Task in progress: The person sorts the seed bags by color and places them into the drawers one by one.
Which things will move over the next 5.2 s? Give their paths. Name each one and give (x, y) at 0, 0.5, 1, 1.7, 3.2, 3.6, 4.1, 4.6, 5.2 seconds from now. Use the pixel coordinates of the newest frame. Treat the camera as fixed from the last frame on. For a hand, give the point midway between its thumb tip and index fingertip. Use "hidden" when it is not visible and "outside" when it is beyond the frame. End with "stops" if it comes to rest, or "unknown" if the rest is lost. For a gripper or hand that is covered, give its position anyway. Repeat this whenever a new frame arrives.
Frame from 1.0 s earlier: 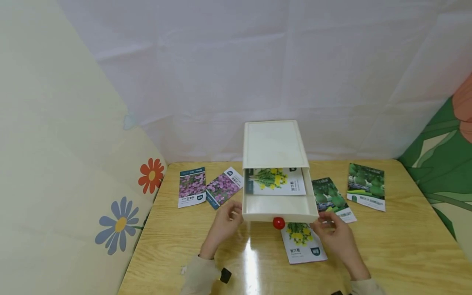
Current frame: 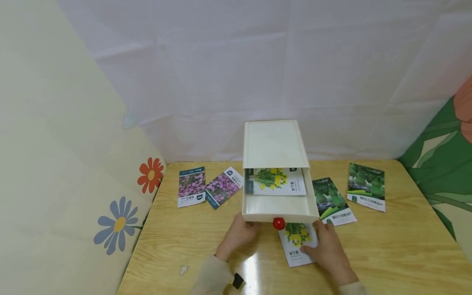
yellow dandelion seed bag: (299, 241) (299, 241) (301, 243) (301, 251) (288, 258) (286, 256) (285, 260) stops
left hand: (263, 218) (278, 220) (279, 223) (277, 220) (268, 245) (264, 249) (261, 256) (257, 258) (253, 261)
right hand: (310, 238) (310, 240) (317, 234) (316, 234) (303, 241) (308, 246) (313, 254) stops

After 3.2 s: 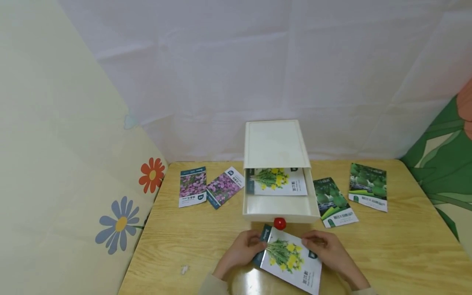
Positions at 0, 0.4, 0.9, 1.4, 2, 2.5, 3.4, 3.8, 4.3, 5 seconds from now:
yellow dandelion seed bag: (289, 258) (287, 256) (285, 260) (286, 261) (285, 263) (286, 262) (286, 260) (284, 255) (282, 242) (282, 223)
left hand: (269, 245) (265, 249) (262, 256) (258, 258) (254, 261) (254, 259) (251, 255) (249, 252) (247, 241) (249, 230)
right hand: (305, 241) (309, 246) (315, 254) (316, 253) (315, 255) (319, 253) (322, 253) (322, 251) (322, 256) (323, 238)

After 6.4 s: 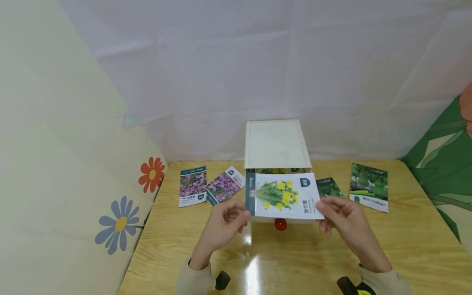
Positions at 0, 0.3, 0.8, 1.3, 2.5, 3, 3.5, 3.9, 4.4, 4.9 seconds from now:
yellow dandelion seed bag: (282, 195) (282, 190) (281, 188) (281, 188) (281, 185) (281, 192) stops
left hand: (252, 216) (251, 212) (251, 206) (250, 208) (251, 199) (250, 202) (250, 201) (248, 190) (246, 171) (248, 161)
right hand: (320, 206) (319, 203) (317, 204) (317, 206) (315, 197) (321, 201) (323, 208) (320, 217) (298, 228) (285, 229)

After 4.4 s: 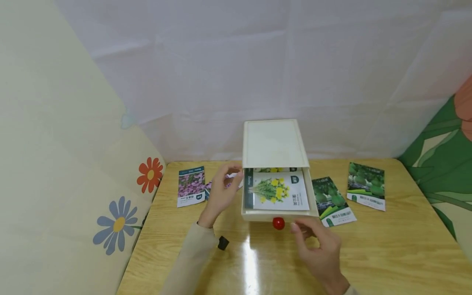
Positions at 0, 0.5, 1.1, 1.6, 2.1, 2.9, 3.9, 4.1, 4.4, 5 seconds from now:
white drawer with red knob: (280, 213) (280, 213) (279, 214) (279, 214) (279, 212) (279, 207) (278, 198) (278, 196) (277, 192) (278, 188)
left hand: (244, 171) (246, 160) stops
right hand: (296, 227) (283, 228) (280, 228) (280, 227) (280, 223) (278, 219) (277, 208) (277, 205) (277, 201) (277, 196)

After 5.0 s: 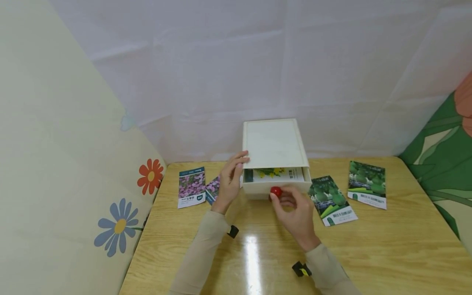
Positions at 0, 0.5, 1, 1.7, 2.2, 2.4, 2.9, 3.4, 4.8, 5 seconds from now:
white drawer with red knob: (277, 186) (276, 183) (276, 179) (275, 175) stops
right hand: (277, 195) (276, 191) (276, 188) (275, 183) (276, 182) (275, 182) (275, 180) (276, 180) (275, 191) (276, 191)

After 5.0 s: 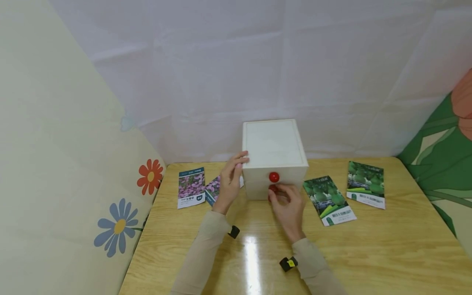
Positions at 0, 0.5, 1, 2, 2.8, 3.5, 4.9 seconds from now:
white drawer with red knob: (273, 186) (273, 187) (273, 188) (274, 191) (275, 194) (275, 198) (277, 206)
right hand: (275, 191) (275, 191) (275, 193) (276, 199) (277, 206) (278, 214) (280, 234)

